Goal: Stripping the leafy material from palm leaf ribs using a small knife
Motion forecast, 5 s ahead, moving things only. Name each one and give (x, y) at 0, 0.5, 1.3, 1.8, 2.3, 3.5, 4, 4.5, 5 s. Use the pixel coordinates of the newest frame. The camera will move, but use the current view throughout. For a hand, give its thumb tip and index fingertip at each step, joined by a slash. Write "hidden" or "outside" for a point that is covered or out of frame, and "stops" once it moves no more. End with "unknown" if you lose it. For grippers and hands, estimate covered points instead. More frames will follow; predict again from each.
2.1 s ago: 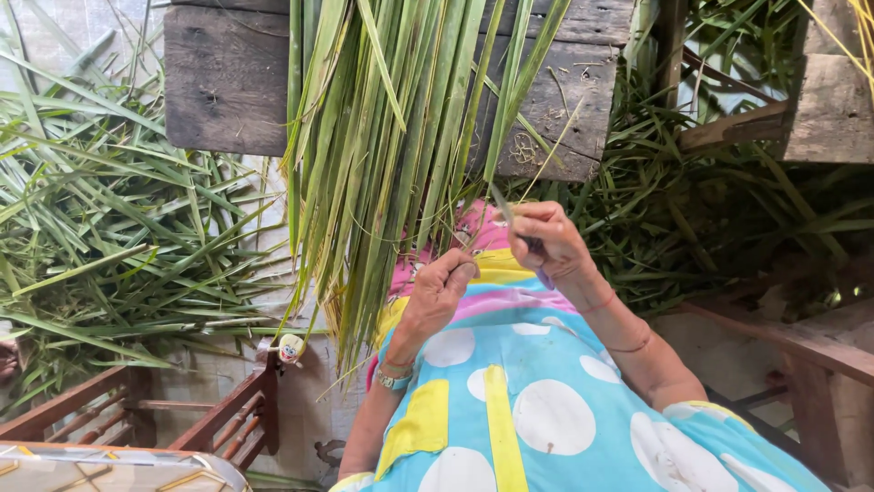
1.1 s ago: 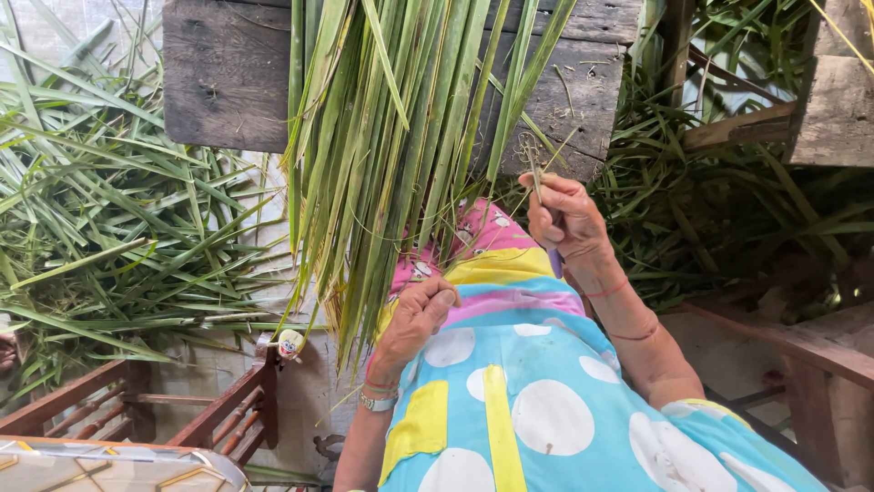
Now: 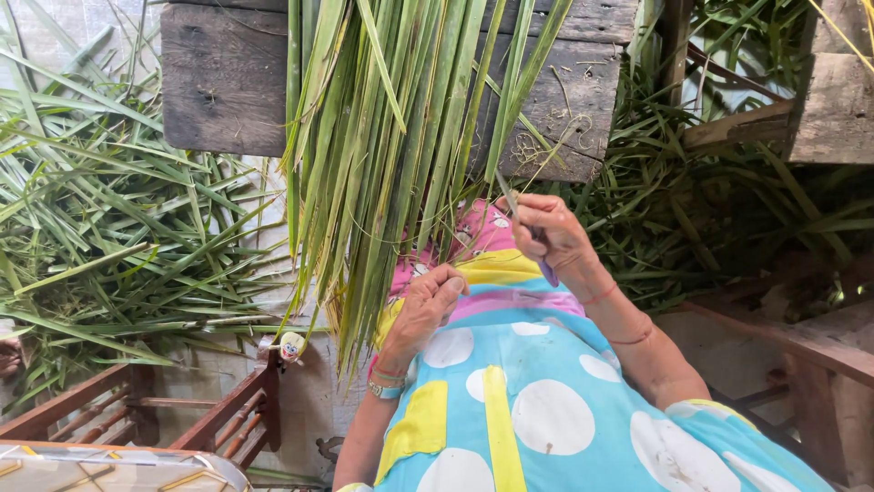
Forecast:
small knife with purple handle: (526, 227) (583, 186) (580, 194) (479, 271) (506, 235) (498, 235) (560, 203) (527, 221) (503, 233)
thin yellow palm rib: (452, 268) (438, 282) (377, 258) (237, 297) (296, 283) (426, 273) (410, 295) stops
left hand: (461, 280)/(468, 290) (437, 300)/(444, 310) (404, 247)/(411, 251) (272, 281)/(274, 275) (320, 273)/(322, 271) (474, 238)/(479, 244) (463, 245)/(469, 249) (470, 247)/(475, 255) (476, 241)/(478, 245)
right hand: (516, 212)/(507, 196) (583, 146)/(572, 131) (572, 158)/(560, 142) (473, 270)/(455, 251) (503, 209)/(487, 192) (492, 231)/(489, 231) (547, 176)/(536, 164) (518, 206)/(507, 199) (499, 228)/(490, 218)

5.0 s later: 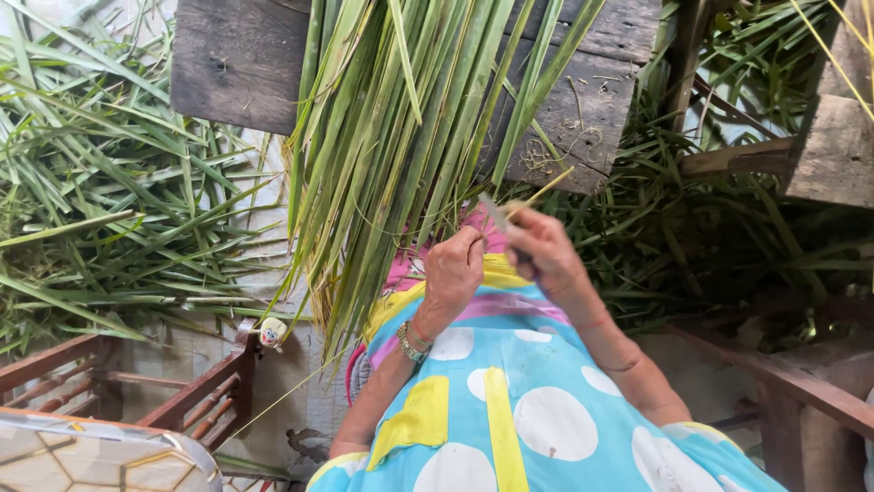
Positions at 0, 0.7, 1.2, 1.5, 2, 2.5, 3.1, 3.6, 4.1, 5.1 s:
small knife with purple handle: (509, 235) (584, 201) (520, 236) (554, 223) (509, 242) (505, 231) (548, 227) (494, 245) (533, 224) (495, 247)
thin yellow palm rib: (407, 294) (405, 301) (408, 303) (404, 307) (405, 304) (403, 305) (393, 307) (400, 310) (389, 314) (401, 306)
left hand: (480, 241)/(482, 245) (465, 254)/(465, 265) (477, 250)/(477, 259) (468, 261)/(467, 272) (474, 253)/(473, 263) (464, 252)/(463, 259) (460, 264)/(458, 273) (476, 255)/(474, 265) (466, 273)/(464, 283) (475, 256)/(473, 266)
right hand: (506, 230)/(497, 219) (585, 165)/(576, 159) (513, 226)/(509, 223) (547, 184)/(536, 176) (503, 234)/(496, 231) (501, 231)/(493, 213) (548, 186)/(535, 178) (492, 243)/(481, 233) (526, 212)/(522, 213) (493, 244)/(486, 239)

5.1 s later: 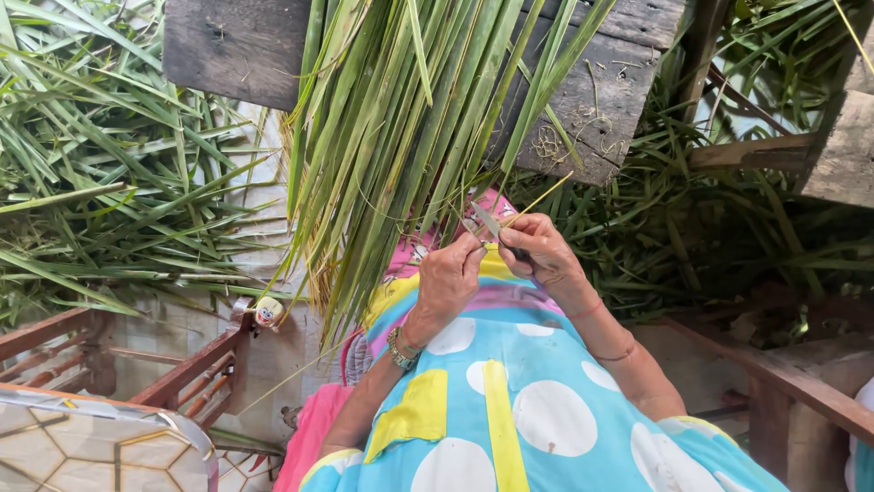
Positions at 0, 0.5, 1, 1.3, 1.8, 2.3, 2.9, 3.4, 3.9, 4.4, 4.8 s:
small knife with purple handle: (503, 238) (523, 228) (590, 204) (564, 216) (549, 214) (549, 215) (558, 211) (596, 216) (588, 212) (551, 208) (562, 191)
thin yellow palm rib: (404, 295) (396, 308) (350, 292) (315, 284) (227, 276) (124, 261) (283, 235) hidden hidden hidden hidden
long green palm leaflet: (553, 41) (553, 41) (553, 41) (553, 41) (553, 41) (553, 41) (553, 41) (553, 41) (553, 41) (567, 34) (571, 59)
left hand: (482, 247)/(479, 257) (478, 256)/(473, 266) (412, 243)/(413, 254) (368, 237)/(370, 251) (204, 274)/(231, 257) (145, 281)/(129, 260) (269, 257)/(268, 247) (245, 250)/(240, 237) (474, 223)/(466, 217) (502, 223)/(501, 225) (540, 301)/(537, 298)
right hand: (501, 234)/(493, 229) (517, 218)/(515, 222) (590, 177)/(580, 179) (559, 190)/(551, 191) (543, 199)/(536, 200) (544, 198)/(538, 203) (551, 198)/(545, 200) (583, 200)/(582, 189) (583, 187)/(577, 177) (538, 186)/(535, 185) (575, 148)/(553, 155)

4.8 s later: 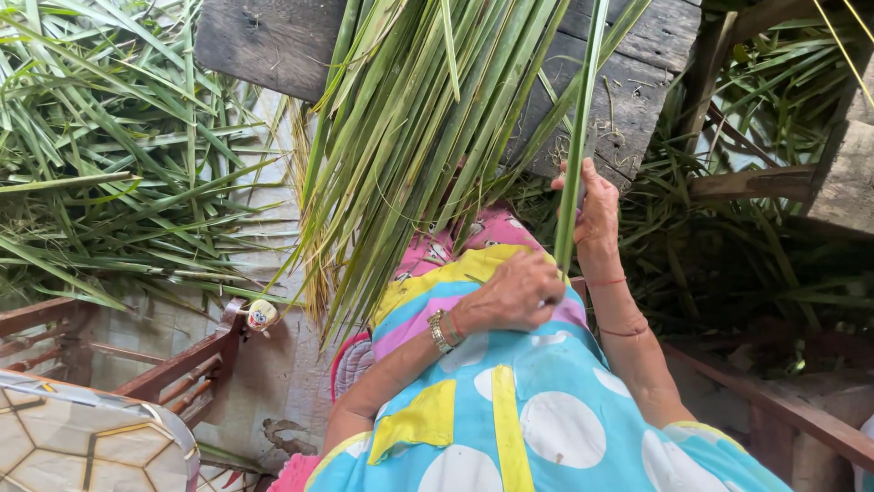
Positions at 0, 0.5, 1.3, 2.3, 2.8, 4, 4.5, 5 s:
small knife with purple handle: (575, 201) (643, 166) (700, 229) (606, 221) (539, 253) (531, 265) stops
long green palm leaflet: (590, 75) (632, 111) (513, 212) (617, 49) (567, 93) (539, 120) stops
left hand: (551, 307)/(548, 303) (568, 293)/(566, 284) (361, 153)/(348, 160) (496, 218)/(501, 207) (493, 255)/(495, 252) (488, 238)/(491, 245) (485, 241)/(484, 244) (485, 242)/(482, 244)
right hand: (590, 159)/(567, 165) (620, 160)/(619, 131) (663, 217)/(653, 248) (608, 202)/(583, 208) (538, 253)/(527, 232) (531, 278)/(523, 250) stops

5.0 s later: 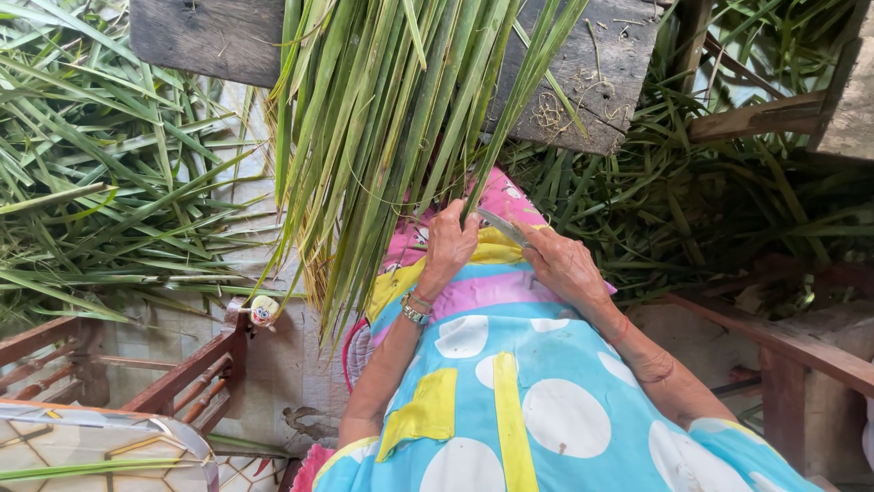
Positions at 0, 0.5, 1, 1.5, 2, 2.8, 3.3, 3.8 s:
small knife with purple handle: (520, 238) (521, 238) (521, 238) (520, 238) (507, 227) (481, 202) (480, 185) (498, 149)
long green palm leaflet: (523, 79) (522, 80) (526, 82) (538, 88) (518, 88) (524, 76) (521, 76) (536, 65)
left hand: (473, 218)/(471, 220) (472, 217)/(472, 219) (472, 218)/(471, 220) (468, 218)/(472, 215) (458, 205)/(456, 204) (459, 213)/(461, 209) (467, 201)/(465, 199) (459, 213)/(459, 223)
right hand: (524, 254)/(513, 224) (525, 252)/(514, 223) (526, 253)/(513, 223) (522, 252)/(511, 222) (510, 242)/(499, 213) (481, 214)/(475, 188) (481, 197)/(479, 170) (502, 159)/(505, 137)

